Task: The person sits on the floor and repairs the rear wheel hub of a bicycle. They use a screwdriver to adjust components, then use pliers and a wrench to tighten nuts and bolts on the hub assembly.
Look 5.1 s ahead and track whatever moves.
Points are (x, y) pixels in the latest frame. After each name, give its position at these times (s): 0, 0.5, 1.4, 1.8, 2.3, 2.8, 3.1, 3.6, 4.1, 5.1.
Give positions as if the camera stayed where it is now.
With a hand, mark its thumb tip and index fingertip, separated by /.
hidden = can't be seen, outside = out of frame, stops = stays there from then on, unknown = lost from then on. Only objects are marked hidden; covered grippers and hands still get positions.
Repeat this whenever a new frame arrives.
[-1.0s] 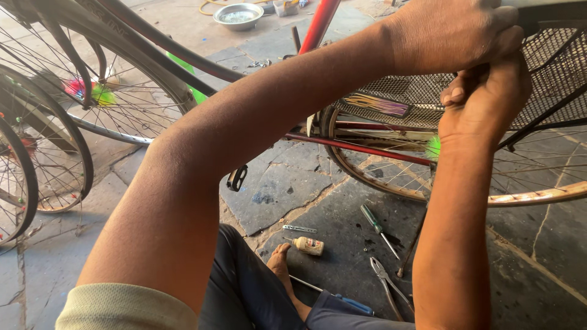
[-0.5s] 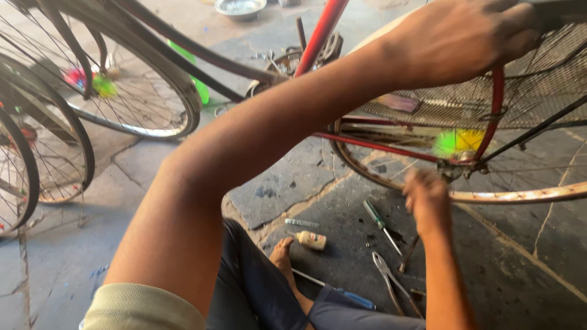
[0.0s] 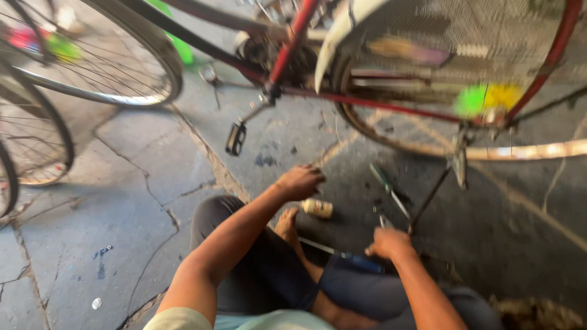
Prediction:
metal pliers: (385, 224) (390, 239) (375, 203) (369, 201) (352, 146) (366, 199) (356, 198) (359, 205) stops
blue-handled screwdriver: (344, 256) (344, 256) (344, 256) (344, 256) (344, 256) (344, 256) (344, 256) (349, 262) (384, 202) (385, 190)
small cream oil bottle: (317, 208) (317, 208) (317, 208) (317, 208) (317, 208) (317, 208) (317, 208) (317, 208) (310, 175) (344, 166)
small perforated metal strip: (312, 191) (312, 191) (312, 191) (312, 191) (312, 191) (315, 190) (317, 190) (309, 167) hidden hidden
left hand: (319, 192)/(326, 179) (312, 207)/(314, 199) (309, 193)/(310, 189) (310, 190)/(312, 188) (311, 193)/(312, 193) (307, 200)/(303, 202) (302, 194)/(302, 193) (295, 176)/(297, 175) (300, 157)/(297, 154) (313, 173)/(324, 159)
right hand: (368, 253)/(379, 242) (393, 249)/(410, 245) (377, 214)/(390, 214) (373, 211)/(383, 208) (353, 154)/(363, 150) (363, 207)/(373, 195) (354, 206)/(366, 199) (360, 269)/(362, 262) (399, 209)/(400, 205) (371, 223)/(374, 216)

